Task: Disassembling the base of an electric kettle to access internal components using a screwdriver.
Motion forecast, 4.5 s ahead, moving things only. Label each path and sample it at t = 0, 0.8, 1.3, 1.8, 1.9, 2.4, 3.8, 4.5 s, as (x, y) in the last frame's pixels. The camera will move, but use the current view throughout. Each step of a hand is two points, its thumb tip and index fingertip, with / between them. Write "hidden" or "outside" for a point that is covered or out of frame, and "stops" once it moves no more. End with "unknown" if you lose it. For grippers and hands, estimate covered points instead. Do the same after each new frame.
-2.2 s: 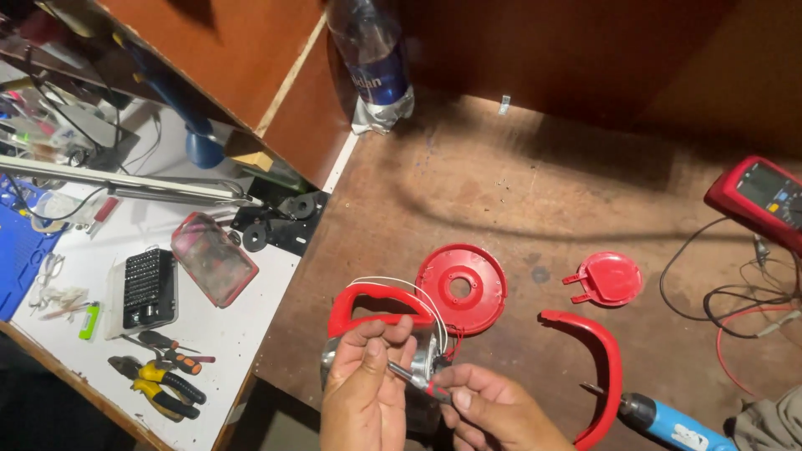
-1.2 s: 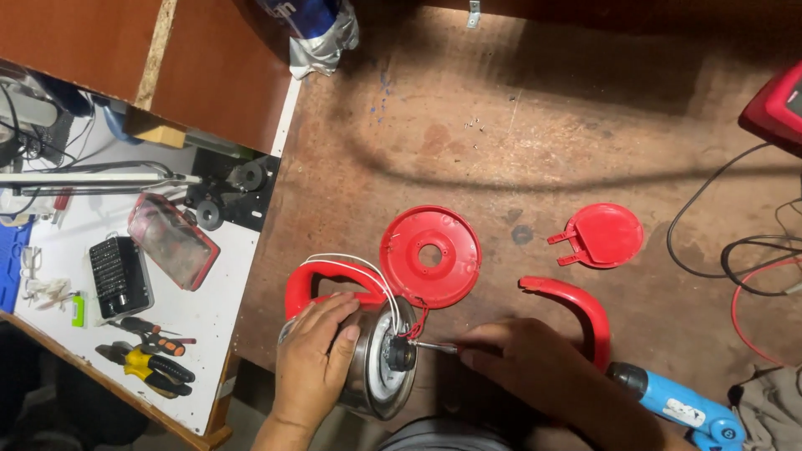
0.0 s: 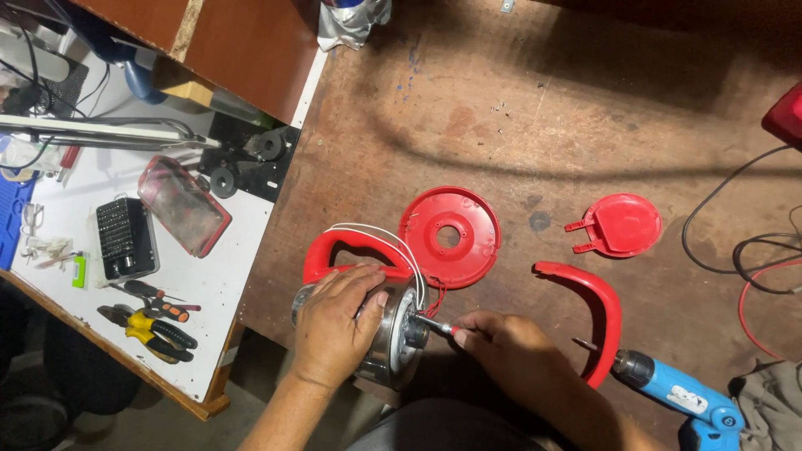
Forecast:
steel electric kettle with red handle: (361, 318) (359, 312) (359, 303) stops
red and silver screwdriver: (454, 331) (454, 314) (447, 300) stops
left hand: (382, 292)/(383, 274) (385, 285)/(387, 269) (384, 268)/(386, 260) stops
right hand: (460, 334)/(455, 340) (456, 324)/(469, 329) (449, 295)/(468, 317) (453, 302)/(456, 307) (450, 301)/(453, 302) (453, 309)/(452, 296) (448, 310)/(458, 299) (452, 304)/(461, 316)

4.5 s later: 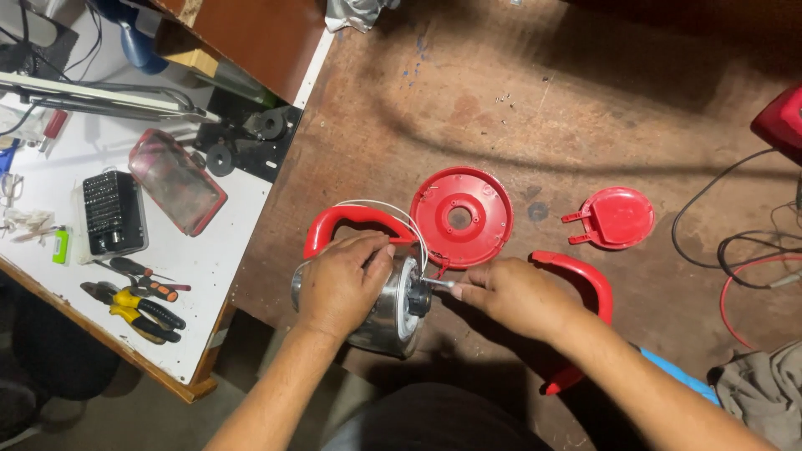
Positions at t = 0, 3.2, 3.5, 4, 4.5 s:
steel electric kettle with red handle: (361, 289) (364, 271) (364, 271) (364, 271) (369, 279)
red and silver screwdriver: (456, 287) hidden (219, 322) (365, 354) (482, 298)
small metal screw: hidden (86, 248) (151, 301) (302, 339) hidden
left hand: (390, 250)/(389, 243) (77, 251)/(80, 253) (145, 300)/(142, 300) (298, 340)/(291, 339) (387, 279)/(379, 256)

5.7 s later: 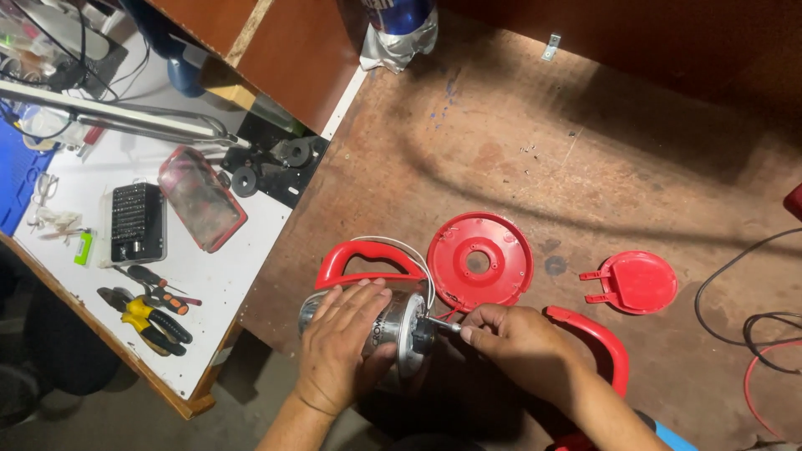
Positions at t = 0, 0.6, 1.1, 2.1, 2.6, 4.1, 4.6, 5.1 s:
right hand: (465, 332)/(470, 353) (464, 334)/(480, 350) (463, 339)/(471, 331) (460, 333)/(471, 320) (460, 321)/(473, 323) (459, 340)/(474, 327) stops

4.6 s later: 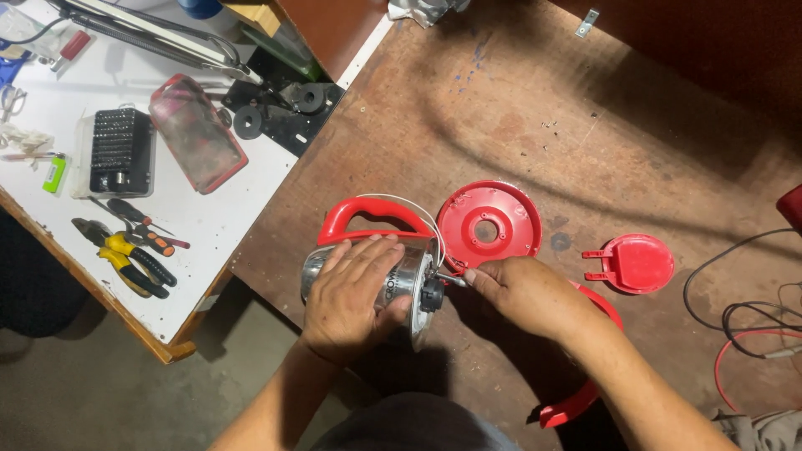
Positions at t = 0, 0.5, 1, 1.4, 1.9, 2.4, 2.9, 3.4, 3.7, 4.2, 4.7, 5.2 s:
red and silver screwdriver: (467, 283) (467, 284) (471, 284) (471, 282) (473, 288) (469, 282) (469, 282) (471, 283) (468, 284) (471, 284) (471, 288) (491, 283)
right hand: (465, 283)/(483, 293) (470, 290)/(482, 292) (469, 300)/(479, 285) (471, 298)/(478, 288) (476, 306)/(479, 293) (474, 283)/(481, 298) (471, 281)/(482, 297) (470, 301)/(478, 287) (469, 289)/(483, 293) (472, 301)/(480, 287) (470, 305)/(475, 285) (499, 291)/(500, 292)

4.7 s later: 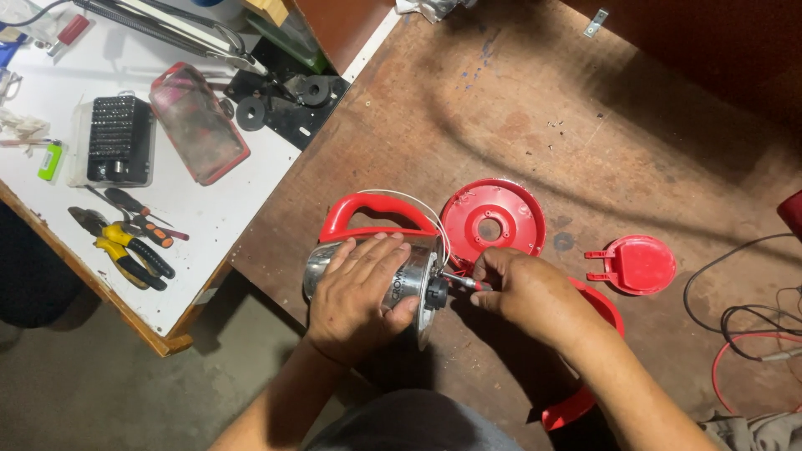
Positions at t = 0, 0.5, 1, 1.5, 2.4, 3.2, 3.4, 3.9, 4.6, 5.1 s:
steel electric kettle with red handle: (372, 272) (371, 273) (368, 274) (367, 276) (368, 275) (351, 293) (350, 283) stops
red and silver screwdriver: (476, 286) (496, 281) (463, 270) (471, 259) (493, 316) (438, 312) (437, 306) (446, 317) (442, 335) (458, 345)
left hand: (419, 304)/(408, 251) (420, 304)/(407, 251) (418, 302)/(405, 250) (420, 307)/(406, 254) (410, 328)/(399, 254) (397, 308)/(390, 257) (395, 306)/(389, 254) (367, 332)/(375, 263) (356, 336)/(364, 269) (354, 341)/(363, 275)
right hand: (475, 303)/(480, 283) (504, 289)/(505, 290) (442, 277)/(440, 278) (440, 270)/(441, 261) (491, 323)/(500, 334) (433, 312)/(426, 308) (433, 306)/(426, 298) (444, 327)/(434, 309) (443, 347)/(440, 341) (457, 353)/(450, 339)

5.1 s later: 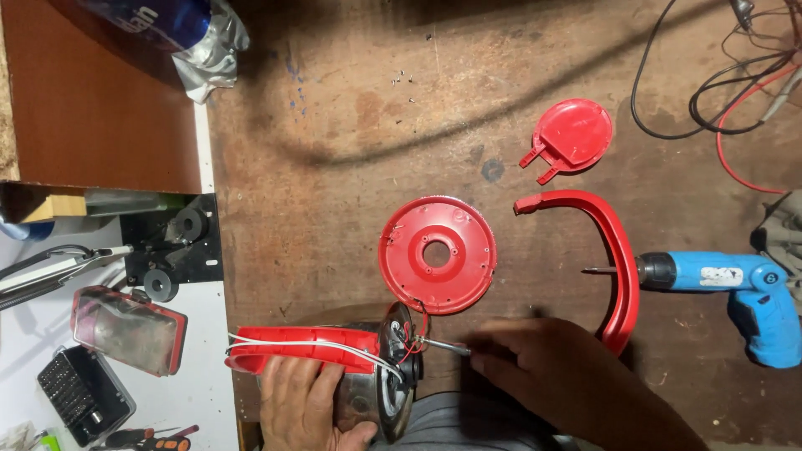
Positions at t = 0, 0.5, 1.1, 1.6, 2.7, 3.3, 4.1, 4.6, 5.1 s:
red and silver screwdriver: (470, 352) (436, 359) (436, 350) (440, 345) (438, 343) (436, 346) (437, 340) stops
right hand: (473, 363)/(461, 350) (448, 377)/(457, 382) (458, 363)/(468, 375) (444, 355)/(432, 350) (440, 351)/(453, 352) (437, 355)/(446, 351) (442, 348)/(457, 342) (425, 348)/(449, 342) (436, 340)/(451, 343)

